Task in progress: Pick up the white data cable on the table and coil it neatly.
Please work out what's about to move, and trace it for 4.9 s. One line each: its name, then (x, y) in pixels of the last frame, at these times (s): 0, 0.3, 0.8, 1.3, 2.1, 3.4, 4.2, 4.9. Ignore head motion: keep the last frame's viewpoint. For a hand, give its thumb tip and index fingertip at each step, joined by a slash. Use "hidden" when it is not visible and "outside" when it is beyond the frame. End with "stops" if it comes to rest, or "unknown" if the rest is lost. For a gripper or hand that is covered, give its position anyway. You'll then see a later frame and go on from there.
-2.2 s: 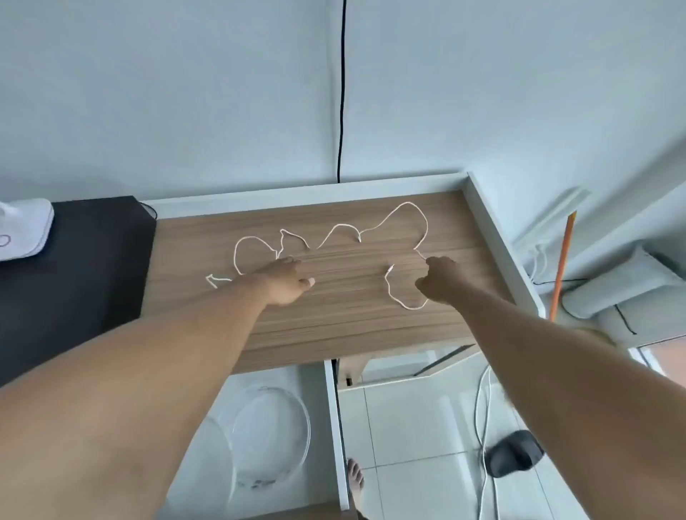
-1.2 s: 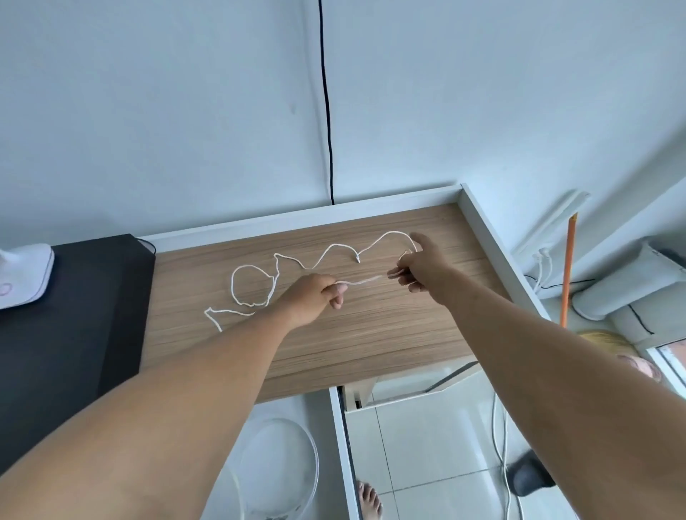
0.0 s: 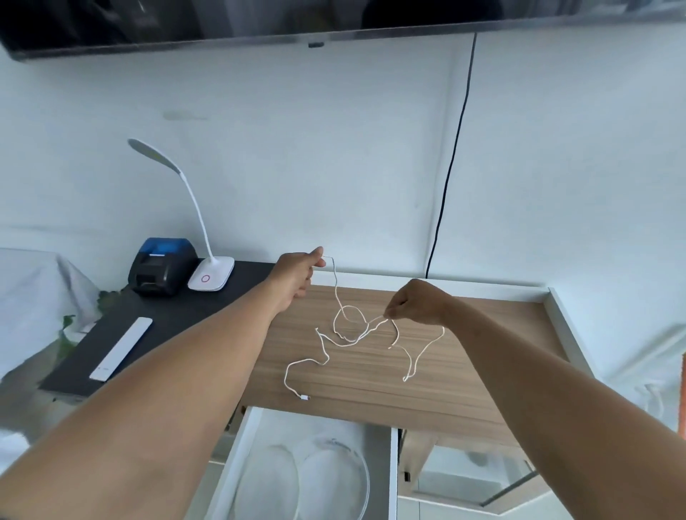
white data cable: (364, 330) (363, 340) (365, 340) (388, 366) (394, 324) (340, 281) (320, 275) (312, 267)
left hand: (319, 250)/(322, 266) (323, 260)/(332, 275) (322, 258)/(307, 272) (285, 249)/(292, 259) (317, 248)/(304, 263) (337, 248)/(324, 265) (303, 224)/(310, 243) (306, 231)/(292, 251)
right hand: (386, 316)/(387, 318) (362, 300)/(364, 305) (380, 283)/(397, 288) (402, 291)/(406, 299) (383, 278)/(391, 283) (375, 260)/(390, 267) (352, 287)/(353, 292) (383, 269)/(391, 276)

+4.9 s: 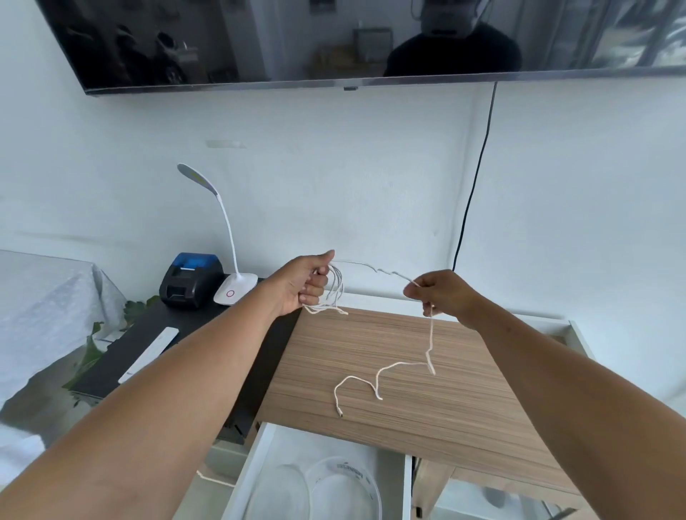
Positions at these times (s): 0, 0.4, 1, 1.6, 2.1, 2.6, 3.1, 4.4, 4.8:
white data cable: (336, 287) (304, 271) (343, 303) (314, 275) (301, 275) (340, 297) (309, 275) (339, 303) (346, 297)
left hand: (334, 253)/(320, 271) (295, 244)/(299, 254) (343, 276)/(351, 290) (313, 247)/(302, 257) (310, 241)/(314, 255) (345, 269)/(350, 287) (300, 243)/(296, 257) (352, 272)/(337, 285) (344, 265)/(343, 279)
right hand: (404, 292)/(412, 300) (410, 300)/(409, 304) (370, 275)/(372, 278) (421, 301)/(426, 308) (375, 316)/(379, 318) (366, 279)/(373, 283) (409, 289)/(409, 294) (386, 301)/(388, 306) (383, 290)/(379, 290)

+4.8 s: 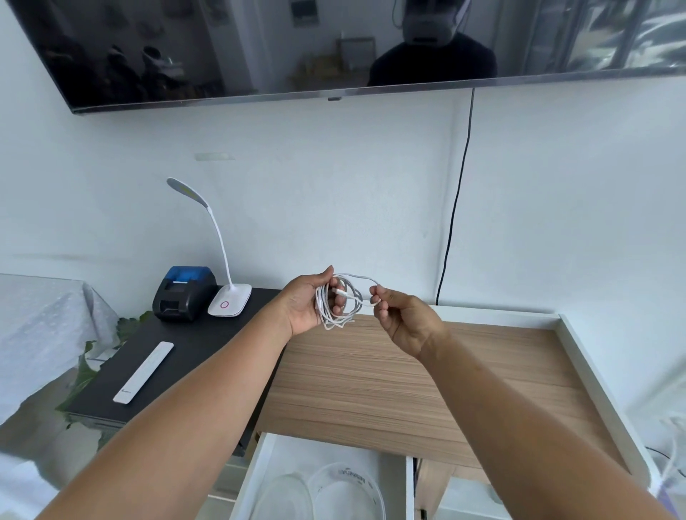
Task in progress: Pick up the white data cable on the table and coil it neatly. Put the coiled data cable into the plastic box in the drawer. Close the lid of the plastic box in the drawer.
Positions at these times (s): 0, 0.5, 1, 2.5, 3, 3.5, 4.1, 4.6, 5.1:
white data cable: (339, 301) (335, 311) (340, 327) (347, 512) (342, 505) stops
round translucent plastic lid: (283, 499) (283, 499) (283, 499) (283, 499) (283, 499) (283, 499) (279, 503) (327, 494) (338, 492)
left hand: (335, 270)/(334, 284) (323, 277)/(324, 294) (337, 292)/(336, 309) outside outside outside outside (293, 500)/(284, 504) (312, 502)/(302, 494)
right hand: (374, 292)/(370, 293) (345, 326)/(348, 330) (350, 327)/(352, 326) (365, 500)/(368, 516) (360, 510)/(360, 507) (367, 497)/(360, 506) (305, 514)/(315, 514) (373, 496)/(366, 486) (372, 500)/(385, 482)

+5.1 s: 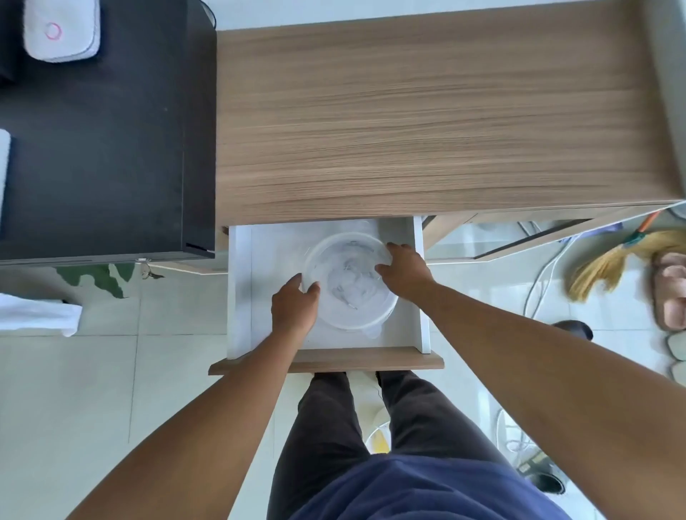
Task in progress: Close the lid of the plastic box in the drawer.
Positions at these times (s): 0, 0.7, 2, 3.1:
round translucent plastic lid: (350, 281) (348, 282) (342, 292) (344, 293)
left hand: (314, 280)/(300, 273) (312, 288)/(300, 276) (327, 289)/(341, 235) (315, 343)/(319, 262)
right hand: (379, 265)/(389, 244) (373, 261)/(383, 242) (376, 335)/(372, 263) (358, 339)/(370, 265)

